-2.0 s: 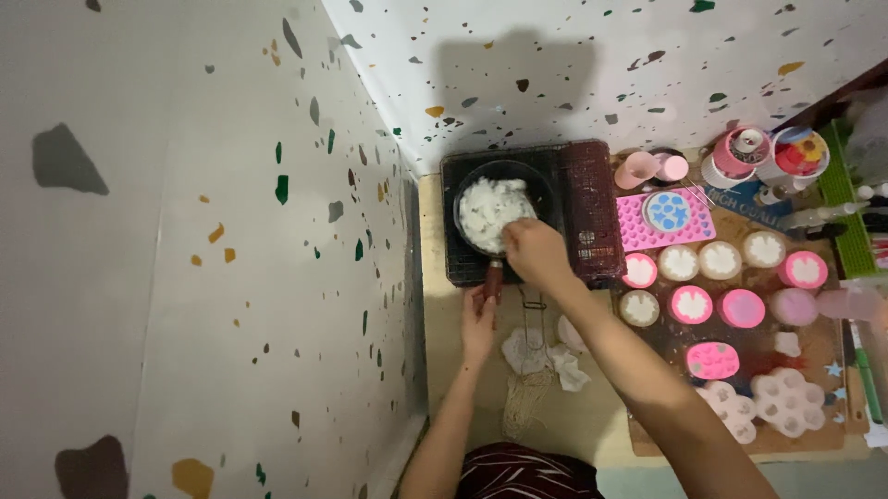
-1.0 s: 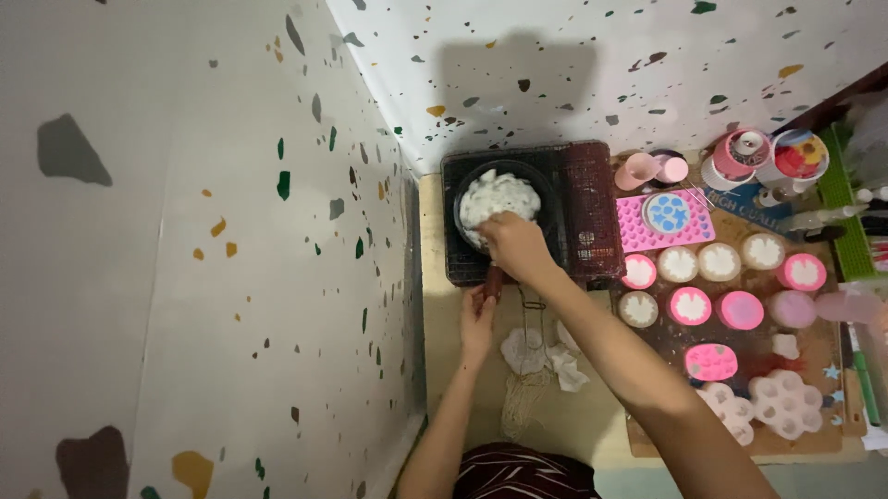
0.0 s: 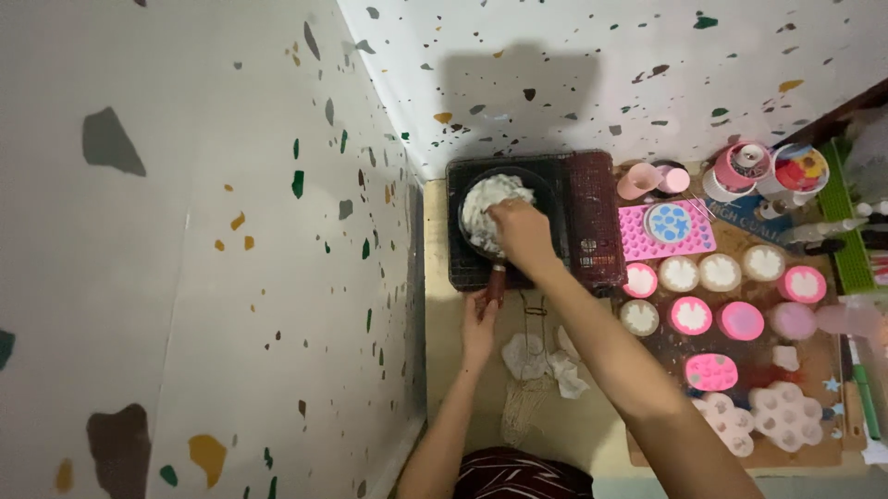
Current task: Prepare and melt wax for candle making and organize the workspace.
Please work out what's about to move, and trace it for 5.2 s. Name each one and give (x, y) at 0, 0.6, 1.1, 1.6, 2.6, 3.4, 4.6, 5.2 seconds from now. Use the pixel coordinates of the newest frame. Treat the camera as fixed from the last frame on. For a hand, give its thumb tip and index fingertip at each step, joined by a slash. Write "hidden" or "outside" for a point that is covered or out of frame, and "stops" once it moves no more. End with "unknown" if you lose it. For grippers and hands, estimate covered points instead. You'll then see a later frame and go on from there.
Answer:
right hand: (501, 220)/(492, 214) (505, 236)/(498, 232) (537, 229)/(536, 228) (511, 225)/(506, 222) (516, 223)/(510, 218) (536, 197)/(535, 194) (545, 204)/(542, 198) (523, 223)/(521, 221)

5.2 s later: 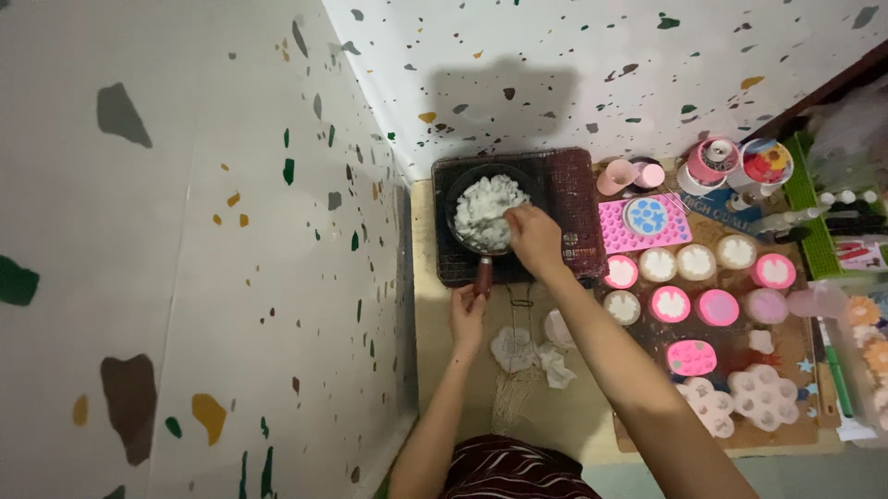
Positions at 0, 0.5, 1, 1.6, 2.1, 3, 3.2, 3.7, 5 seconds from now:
small metal spoon: (493, 218) (520, 233) (510, 222) (496, 208) (501, 217) (512, 227) (487, 213) (520, 227) hidden
right hand: (510, 217)/(508, 215) (538, 211)/(539, 217) (521, 198)/(518, 195) (510, 211)/(507, 206) (513, 221)/(512, 218) (526, 207)/(525, 209) (512, 203)/(509, 204) (535, 204)/(534, 202) (503, 212)/(504, 213)

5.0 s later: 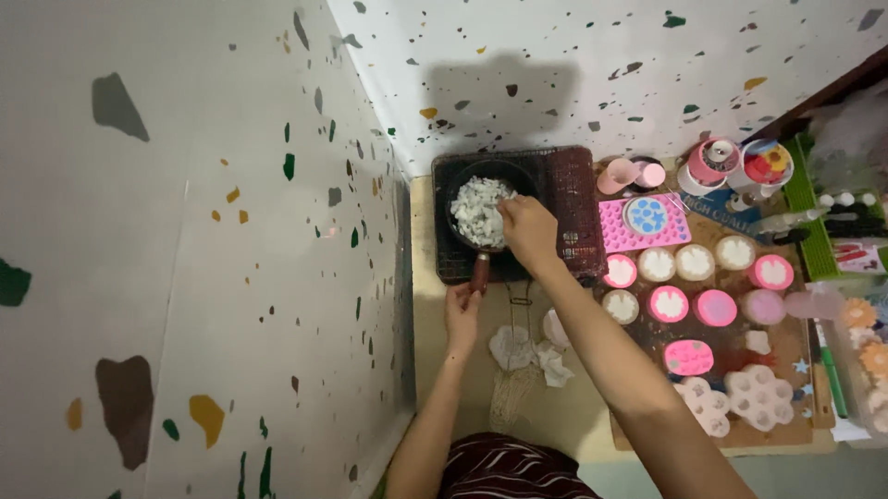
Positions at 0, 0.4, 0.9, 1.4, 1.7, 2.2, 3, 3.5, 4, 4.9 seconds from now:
small metal spoon: hidden hidden (487, 218) (507, 204) (504, 214) (499, 229) (511, 229) (519, 228) (513, 216) (503, 192)
right hand: (501, 210)/(502, 211) (500, 211)/(495, 206) (499, 213)/(499, 213) (512, 211)/(514, 212) (511, 216)/(512, 214) (514, 224)/(513, 222) (518, 207)/(516, 202) (532, 204)/(536, 212) (523, 196)/(524, 195) (508, 192)/(512, 188)

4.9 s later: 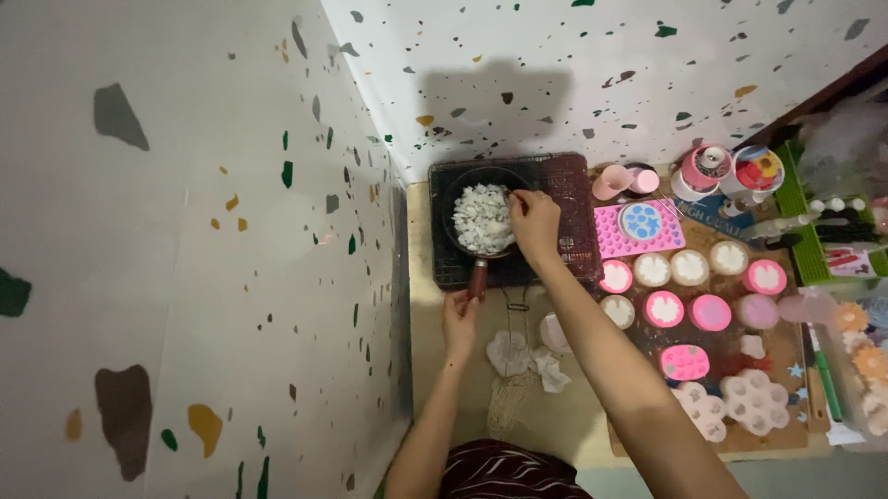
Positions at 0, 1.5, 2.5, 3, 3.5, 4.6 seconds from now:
small metal spoon: (506, 195) hidden (523, 226) (575, 273) (620, 314) (626, 349)
left hand: (473, 298)/(468, 293) (476, 295)/(471, 290) (474, 296)/(469, 291) (474, 299)/(467, 298) (489, 315)/(490, 329) (596, 408)/(608, 362)
right hand: (512, 196)/(516, 192) (523, 213)/(522, 209) (535, 219)/(534, 213) (548, 291)/(544, 280) (649, 329)/(639, 333) (698, 423)/(649, 364)

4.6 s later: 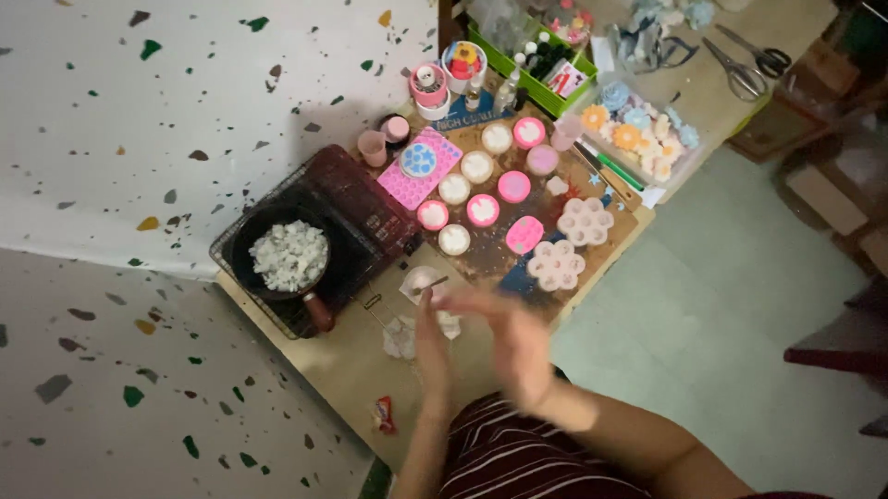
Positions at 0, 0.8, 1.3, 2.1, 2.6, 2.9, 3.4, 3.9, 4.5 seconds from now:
pink oval silicone mold: (524, 234) (524, 234) (507, 234) (527, 318) (513, 328) (506, 322) (478, 305) (475, 308) (471, 311)
small green wax piece: (529, 223) hidden hidden (521, 285) (526, 286) hidden hidden hidden hidden
small green wax piece: (520, 248) hidden hidden (524, 341) (517, 347) (522, 338) (497, 316) (497, 322) hidden
left hand: (457, 348)/(445, 304) (267, 408)/(252, 386) (348, 360)/(353, 347) (505, 297)/(507, 287) (501, 300)/(507, 292) (494, 297)/(496, 288) (461, 292)/(463, 283) (453, 299)/(461, 289) (446, 303)/(453, 292)
right hand: (503, 304)/(451, 288) (518, 243)/(538, 207) (513, 247)/(514, 235) (544, 306)/(550, 276) (527, 302)/(527, 277) (533, 285)/(525, 269) (543, 292)/(536, 316) (497, 324)/(514, 331) (497, 320)/(506, 335)

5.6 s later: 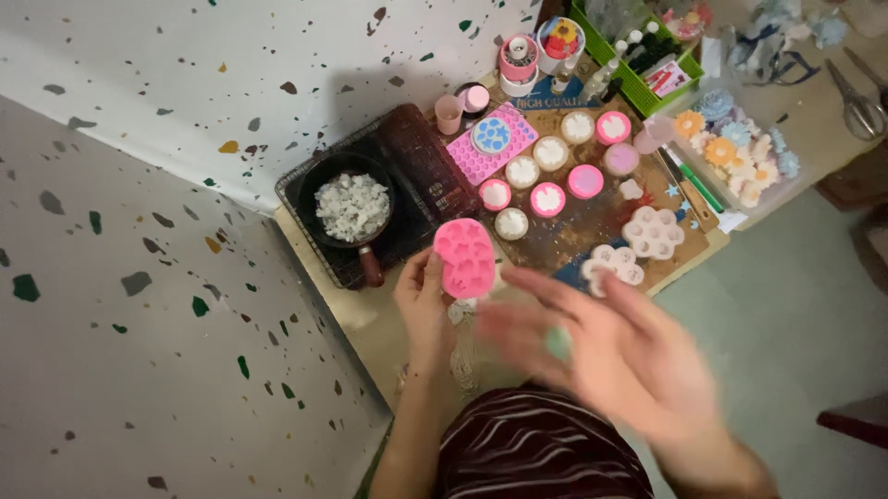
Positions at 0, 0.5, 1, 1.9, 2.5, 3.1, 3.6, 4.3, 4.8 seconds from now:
small metal spoon: (486, 253) (486, 253) (486, 253) (486, 253) (486, 253) (486, 253) (486, 253) (498, 238) (511, 230)
pink oval silicone mold: (465, 258) (459, 261) (457, 264) (505, 272) (583, 231) (593, 222) stops
left hand: (433, 258)/(442, 252) (425, 265)/(433, 255) (426, 268)/(434, 261) (501, 291)/(486, 251) (390, 268)/(394, 232) (376, 270)/(396, 241) (385, 264)/(367, 246) (366, 263)/(348, 248) (343, 249)/(286, 248)

